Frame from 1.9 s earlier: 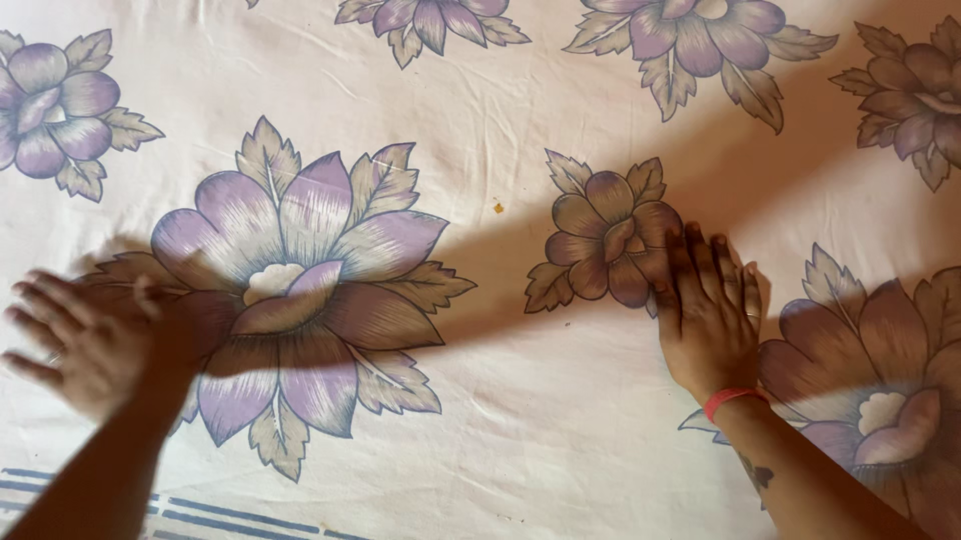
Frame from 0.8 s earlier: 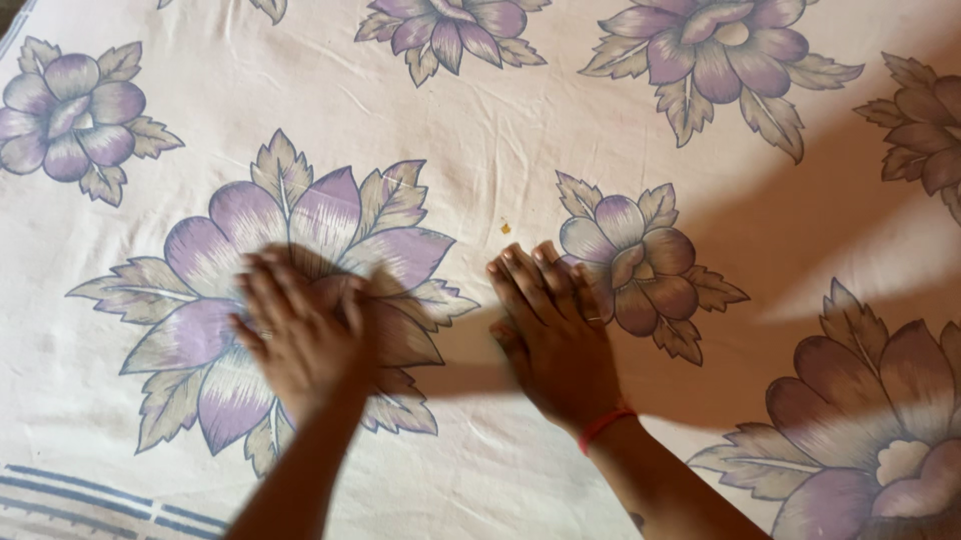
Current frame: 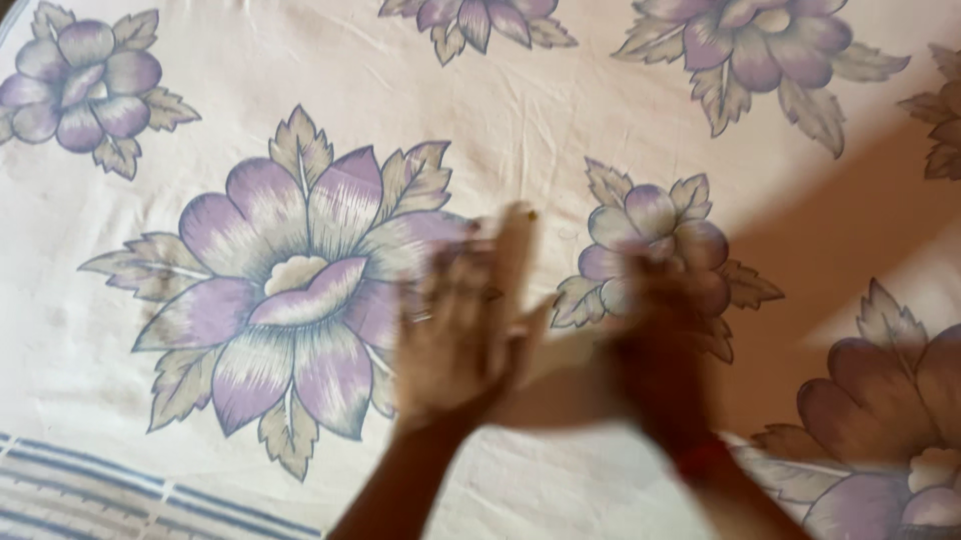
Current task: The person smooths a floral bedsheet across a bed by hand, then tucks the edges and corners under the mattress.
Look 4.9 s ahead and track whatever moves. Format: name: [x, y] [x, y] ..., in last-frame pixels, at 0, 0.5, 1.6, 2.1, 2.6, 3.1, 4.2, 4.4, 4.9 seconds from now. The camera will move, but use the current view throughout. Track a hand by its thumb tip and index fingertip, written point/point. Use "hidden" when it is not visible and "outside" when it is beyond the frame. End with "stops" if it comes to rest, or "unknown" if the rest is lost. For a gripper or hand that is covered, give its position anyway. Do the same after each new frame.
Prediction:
white bedsheet with purple flowers: [495, 247] [501, 248] [399, 226] [335, 214] [301, 208] [309, 194] [309, 156] [310, 150] [328, 142]
left hand: [509, 321]/[471, 249] [279, 272]/[250, 209] [199, 275]/[162, 217] [186, 277]/[147, 215] outside outside [21, 108]/outside [22, 109]/outside [30, 114]/outside
right hand: [598, 314]/[609, 256] [710, 295]/[737, 249] [690, 305]/[765, 279] [235, 308]/[211, 251] [246, 279]/[253, 218] [255, 284]/[261, 222] [256, 282]/[261, 215] [248, 279]/[258, 214] [85, 118]/[88, 49]

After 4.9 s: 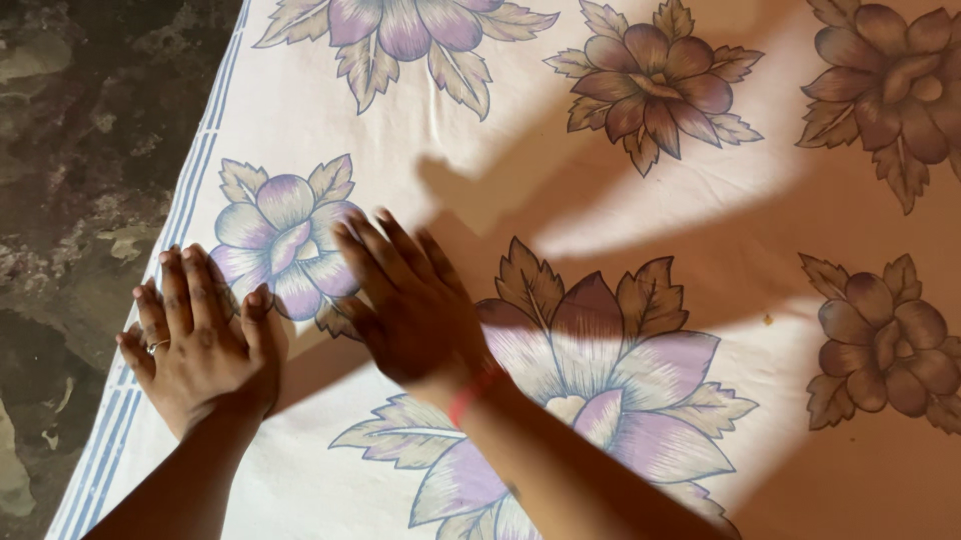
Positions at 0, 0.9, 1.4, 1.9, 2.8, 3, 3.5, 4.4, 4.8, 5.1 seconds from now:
white bedsheet with purple flowers: [571, 278] [538, 272] [502, 302] [497, 293] [413, 346] [358, 358] [322, 365] [358, 382] [391, 363] [421, 264]
left hand: [254, 288]/[185, 244] [253, 280]/[177, 240] [248, 286]/[177, 243] [247, 289]/[175, 244] [206, 338]/[178, 243] [140, 344]/[148, 253] [227, 347]/[274, 294] [223, 342]/[269, 290] [229, 337]/[277, 279] [223, 331]/[270, 268]
right hand: [358, 302]/[354, 231] [845, 365]/[887, 360] [509, 230]/[552, 195] [349, 233]/[366, 166] [316, 311]/[329, 256] [294, 345]/[328, 293] [28, 432]/[71, 376] [318, 369]/[392, 345] [237, 343]/[289, 293] [237, 340]/[286, 292]

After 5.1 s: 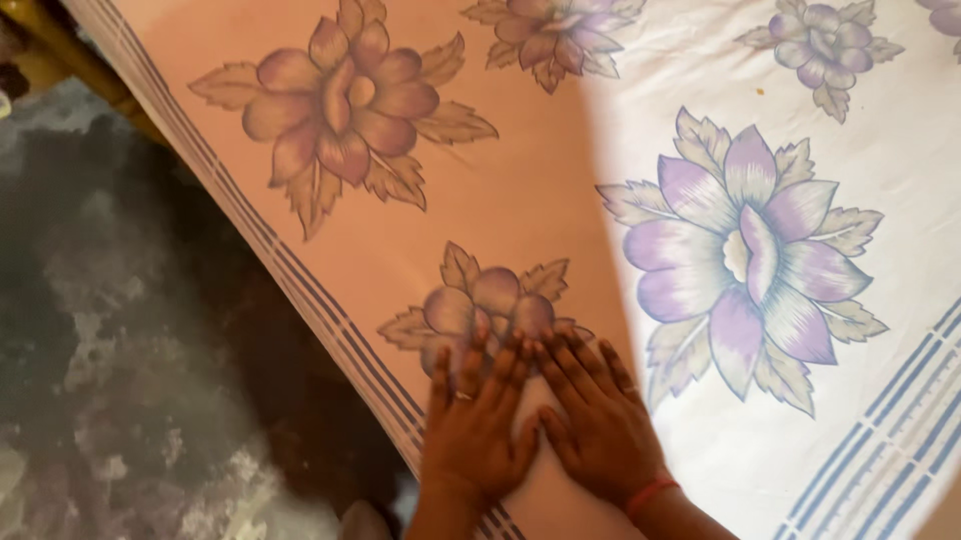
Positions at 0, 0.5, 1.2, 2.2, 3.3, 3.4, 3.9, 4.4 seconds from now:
white bedsheet with purple flowers: [616, 233] [523, 185] [443, 88] [414, 51] outside outside outside outside
left hand: [538, 411]/[523, 341] [493, 270]/[492, 197] [455, 186]/[451, 111] outside outside outside outside outside
right hand: [550, 408]/[547, 344] [547, 384]/[537, 324] [647, 233]/[672, 188] [500, 58]/[521, 27] outside outside outside outside

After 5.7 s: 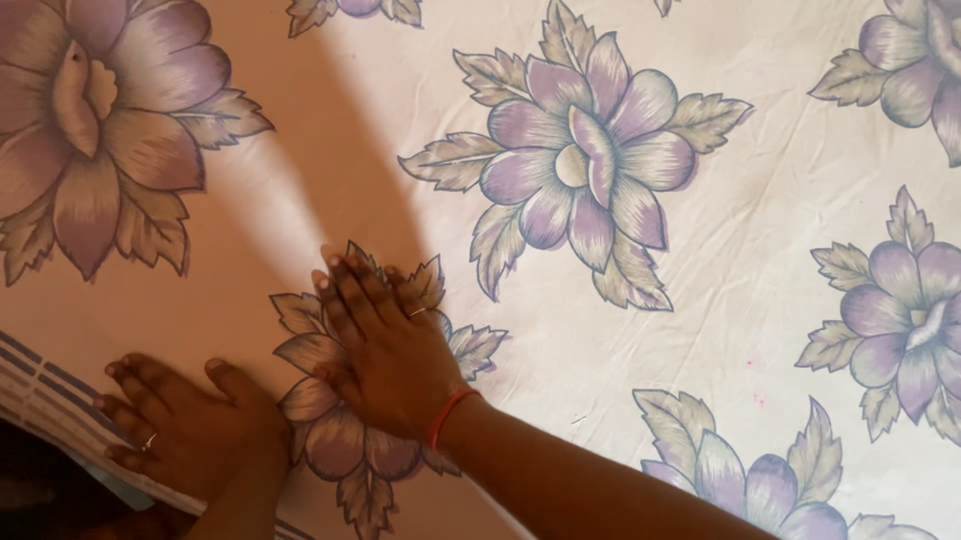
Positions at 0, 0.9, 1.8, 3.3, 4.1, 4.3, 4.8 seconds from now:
white bedsheet with purple flowers: [495, 262] [418, 174] [316, 131] [217, 98] [220, 66] [215, 54] [346, 87]
left hand: [217, 363]/[123, 356] [208, 351]/[128, 345] [202, 92]/[178, 41] outside outside outside [131, 38]/outside
right hand: [330, 356]/[330, 275] [277, 279]/[283, 186] [204, 158]/[207, 82] outside outside outside [532, 110]/[569, 62]

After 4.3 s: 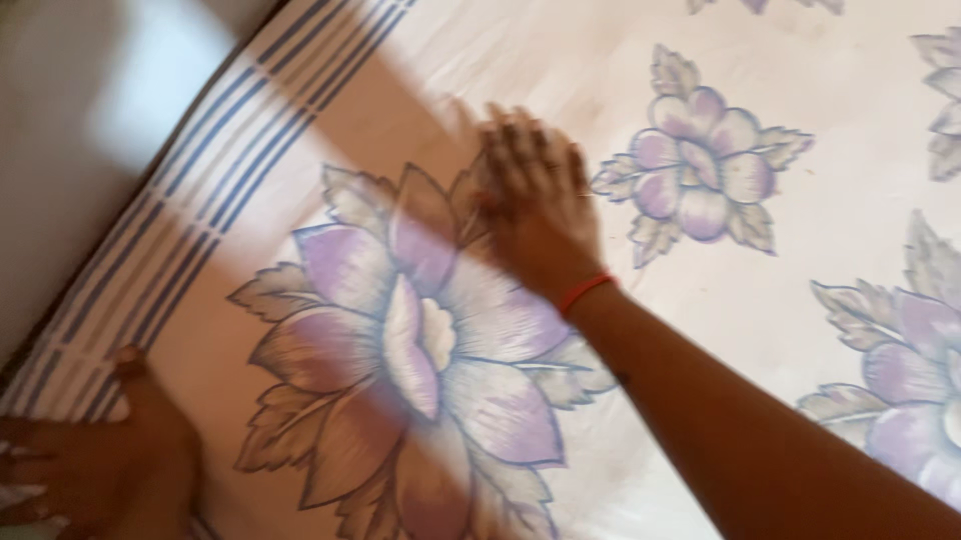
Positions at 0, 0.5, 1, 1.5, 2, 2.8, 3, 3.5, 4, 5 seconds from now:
white bedsheet with purple flowers: [541, 278] outside outside outside hidden outside outside outside outside outside
left hand: [141, 341]/outside [467, 271]/[370, 225] [756, 302]/[723, 224] [759, 339]/[749, 270] outside [940, 336]/[939, 263] outside outside outside outside
right hand: [479, 197]/[486, 128] [914, 358]/outside [862, 393]/[919, 340] outside outside outside outside outside outside outside

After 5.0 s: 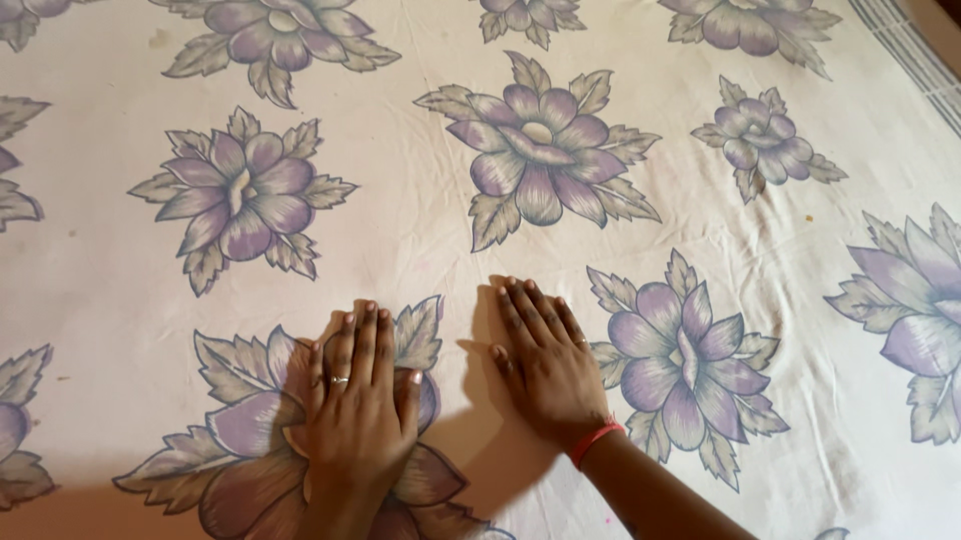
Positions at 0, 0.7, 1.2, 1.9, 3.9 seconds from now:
white bedsheet with purple flowers: [480, 278] outside stops
left hand: [411, 376]/[378, 312] [414, 378]/[377, 322] [406, 338]/[378, 289] [425, 195]/[357, 96] unknown
right hand: [497, 345]/[508, 286] [496, 354]/[509, 293] [486, 355]/[509, 293] [427, 188]/[491, 70] unknown

